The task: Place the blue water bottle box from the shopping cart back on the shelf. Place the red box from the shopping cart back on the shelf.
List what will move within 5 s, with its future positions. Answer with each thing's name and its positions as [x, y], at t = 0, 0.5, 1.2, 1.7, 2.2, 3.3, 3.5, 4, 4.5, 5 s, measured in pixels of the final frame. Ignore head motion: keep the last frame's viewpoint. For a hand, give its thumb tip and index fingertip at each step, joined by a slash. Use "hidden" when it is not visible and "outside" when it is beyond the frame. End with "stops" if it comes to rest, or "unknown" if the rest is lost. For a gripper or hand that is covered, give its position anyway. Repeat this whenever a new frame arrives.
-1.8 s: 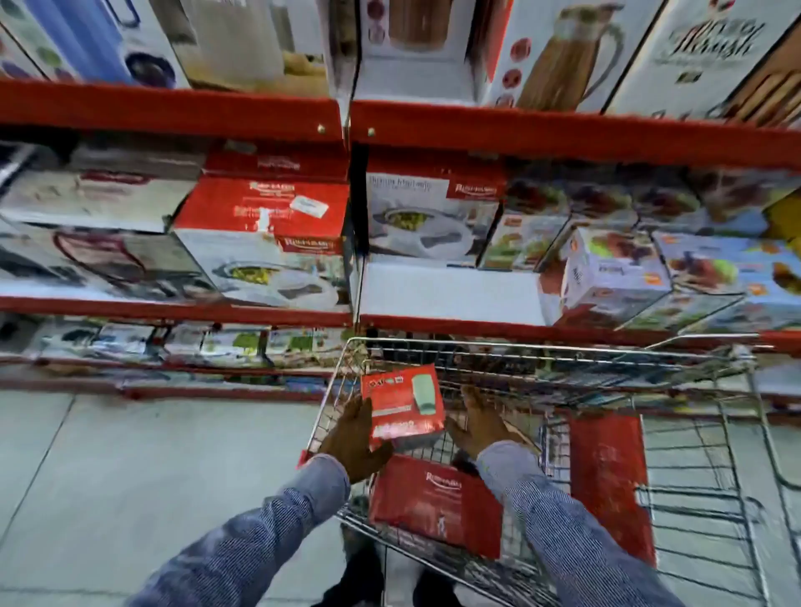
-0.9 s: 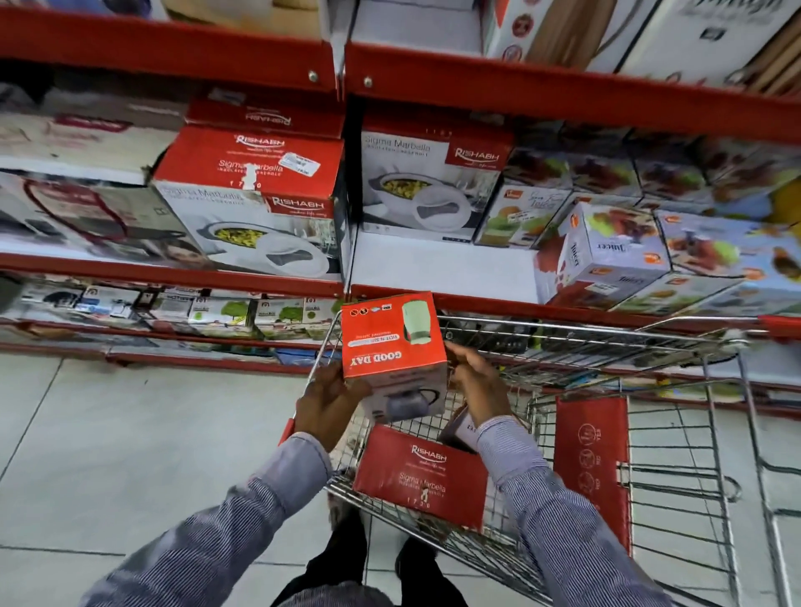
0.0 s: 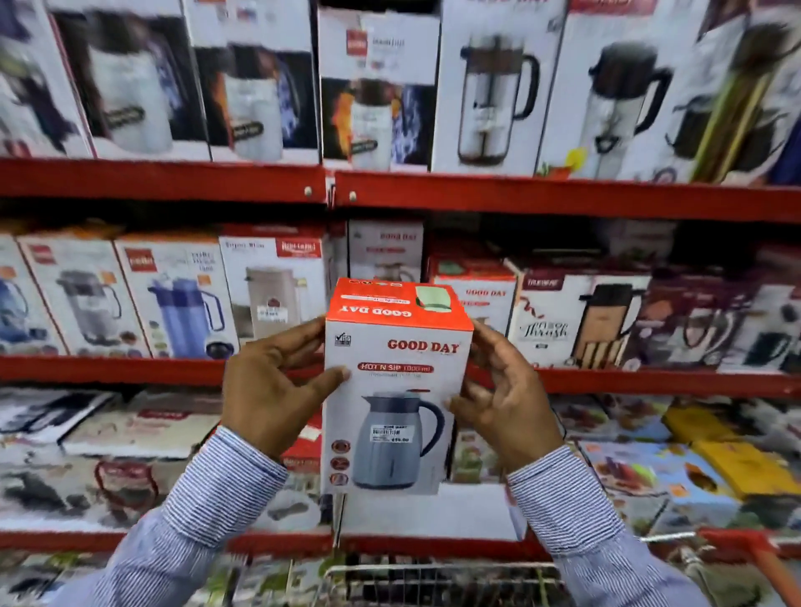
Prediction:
Good Day blue flask box: [393, 388] [374, 322] [380, 294] stops
red Rishabh casserole box: hidden hidden hidden hidden hidden outside outside [427, 562] [414, 462] [405, 450]
left hand: [349, 379]/[330, 320] [333, 290]/[324, 247] [340, 269]/[330, 235] [345, 275]/[339, 244] [375, 362]/[362, 306] outside outside [381, 548]/[358, 545] [369, 447]/[357, 444] [358, 449]/[347, 441]
right hand: [443, 405]/[461, 326] [428, 314]/[439, 247] [423, 283]/[427, 233] [422, 290]/[431, 248] [418, 355]/[439, 293] outside outside [495, 565]/[493, 566] [475, 448]/[471, 443] [458, 451]/[460, 437]

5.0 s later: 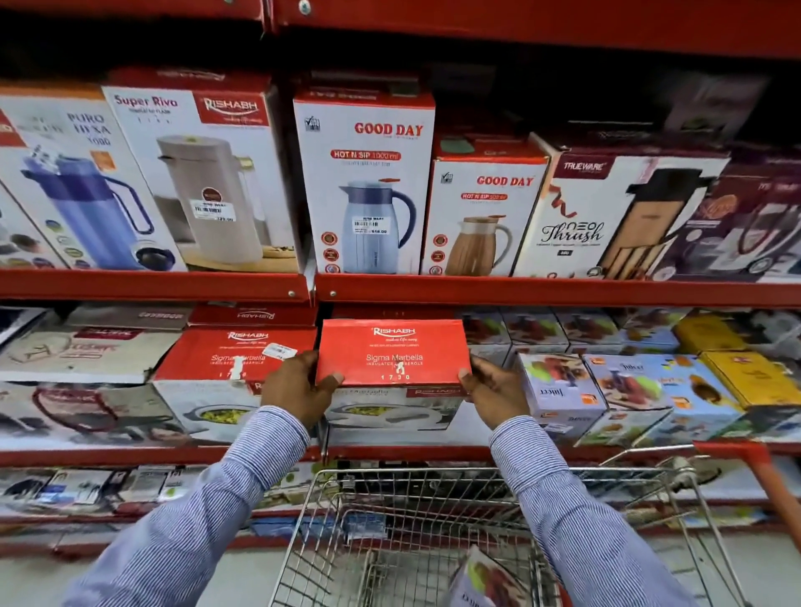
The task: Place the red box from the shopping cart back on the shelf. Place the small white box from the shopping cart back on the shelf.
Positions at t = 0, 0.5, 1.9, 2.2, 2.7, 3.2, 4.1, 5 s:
small white juicer box: [486, 582] [486, 582] [496, 597] [495, 595] [523, 559] [530, 456] [514, 393] [512, 399]
left hand: [340, 374]/[328, 364] [345, 378]/[329, 378] [502, 601]/[465, 592] [499, 604]/[477, 604] [490, 554]/[483, 544] [505, 456]/[483, 434] [485, 416]/[479, 391] [502, 397]/[500, 366]
right hand: [456, 373]/[458, 356] [453, 374]/[452, 366] outside outside [558, 541]/[540, 540] [563, 444]/[551, 433] [544, 406]/[537, 382] [524, 408]/[518, 358]

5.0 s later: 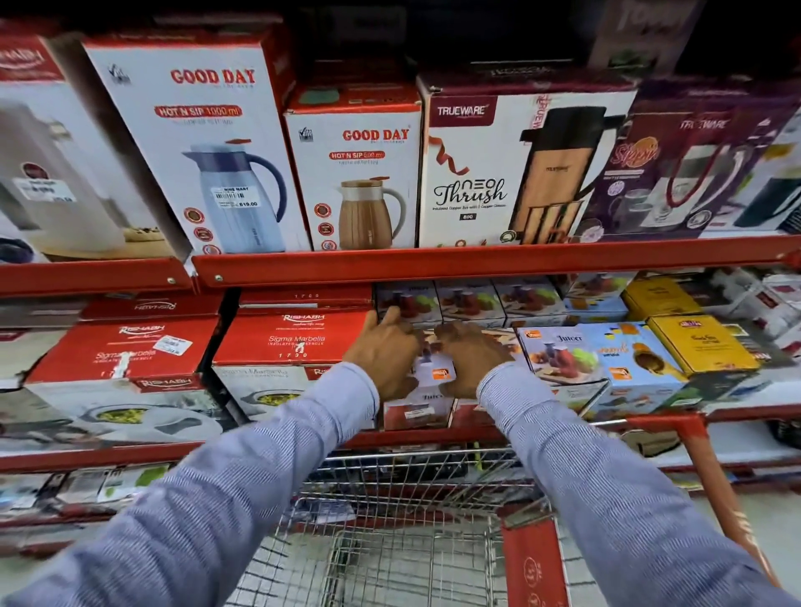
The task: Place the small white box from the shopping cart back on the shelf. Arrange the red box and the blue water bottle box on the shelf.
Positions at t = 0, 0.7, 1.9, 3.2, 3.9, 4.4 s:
red Rishabh casserole box: [290, 360] [290, 360] [296, 368] [284, 379] [254, 387] [254, 387]
small white juicer box: [423, 382] [423, 383] [407, 363] [407, 363] hidden hidden
left hand: [412, 380]/[414, 347] [394, 404]/[421, 332] [233, 387]/[205, 353] [233, 393]/[218, 363] [197, 245]/[160, 209] [198, 253]/[162, 203]
right hand: [442, 390]/[442, 337] [446, 401]/[434, 339] [355, 369]/[374, 349] [362, 375]/[365, 357] [260, 219]/[297, 186] [263, 219]/[295, 186]

